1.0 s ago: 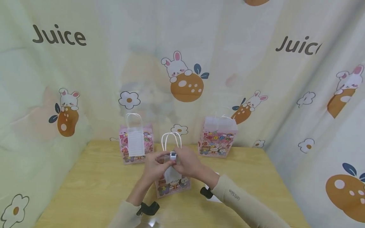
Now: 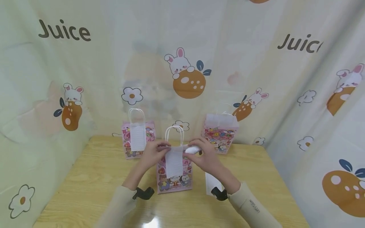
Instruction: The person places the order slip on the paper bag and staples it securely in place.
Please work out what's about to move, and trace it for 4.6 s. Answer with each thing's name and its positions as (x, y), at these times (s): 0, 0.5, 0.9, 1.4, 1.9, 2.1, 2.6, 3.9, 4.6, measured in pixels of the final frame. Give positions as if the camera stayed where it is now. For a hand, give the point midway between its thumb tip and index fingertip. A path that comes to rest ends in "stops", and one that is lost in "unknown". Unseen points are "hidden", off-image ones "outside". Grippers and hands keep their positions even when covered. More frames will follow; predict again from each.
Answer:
pink cartoon paper bag: (175, 168) (177, 159) (179, 146) (179, 140) stops
small white stapler: (193, 150) (216, 164) (228, 169) (236, 175) (236, 178) (238, 178) (247, 177) (250, 177) (253, 180)
white order slip: (174, 163) (177, 153) (179, 141) (179, 135) stops
left hand: (177, 147) (182, 138) (185, 129) (183, 123) (183, 123) (182, 124) (181, 123) (167, 173) (174, 185)
right hand: (193, 149) (214, 161) (227, 166) (235, 170) (236, 173) (239, 174) (248, 174) (251, 171) (228, 170)

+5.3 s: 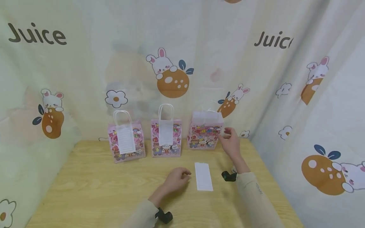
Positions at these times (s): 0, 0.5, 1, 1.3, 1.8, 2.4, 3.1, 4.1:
pink cartoon paper bag: (205, 131) (205, 131) (205, 131) (204, 131) (204, 131) (202, 140) (194, 160) (182, 168)
white order slip: (204, 177) (204, 177) (201, 179) (196, 179) (192, 182) (183, 180) (189, 171) (173, 166)
left hand: (196, 174) (205, 166) (204, 167) (201, 167) (198, 167) (188, 163) (184, 162) (175, 156)
right hand: (226, 131) (223, 123) (222, 123) (222, 123) (222, 124) (222, 132) (216, 149) (201, 150)

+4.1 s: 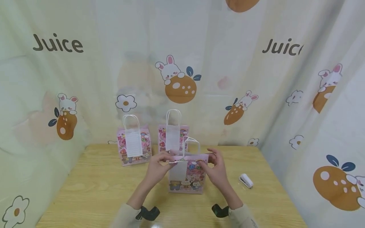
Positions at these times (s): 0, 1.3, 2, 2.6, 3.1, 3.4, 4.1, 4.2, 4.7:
pink cartoon paper bag: (188, 173) (175, 173) (172, 169) stops
white order slip: (179, 170) (176, 168) (174, 164) stops
left hand: (181, 161) (177, 153) (174, 150) stops
right hand: (207, 155) (188, 156) (185, 152) (185, 152) (184, 153) (192, 154) (249, 171) (252, 173) (251, 179)

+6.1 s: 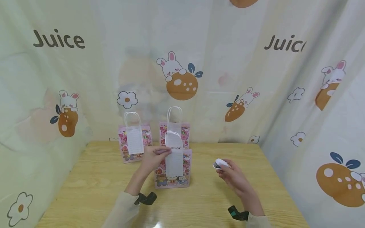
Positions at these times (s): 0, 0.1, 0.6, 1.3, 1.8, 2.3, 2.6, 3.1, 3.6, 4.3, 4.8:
small white stapler: (221, 165) (216, 165) (198, 153) (177, 147) (177, 151) (177, 150) (178, 151) (177, 152) (174, 152) (175, 153) (183, 153)
left hand: (177, 150) (178, 150) (179, 150) (178, 149) (179, 150) (181, 151) (183, 154) (184, 156) (182, 154) (175, 151) (175, 150)
right hand: (225, 161) (222, 159) (202, 153) (181, 147) (181, 151) (182, 152) (183, 156) (183, 156) (181, 154) (179, 152) (185, 155)

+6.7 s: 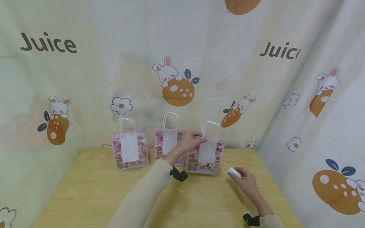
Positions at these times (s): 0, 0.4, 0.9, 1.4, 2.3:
small white stapler: (234, 174) (237, 174) (240, 176) (243, 175) (244, 178)
left hand: (212, 139) (212, 136) (212, 135) (200, 133) (166, 171)
right hand: (236, 169) (238, 169) (242, 172) (244, 171) (246, 174)

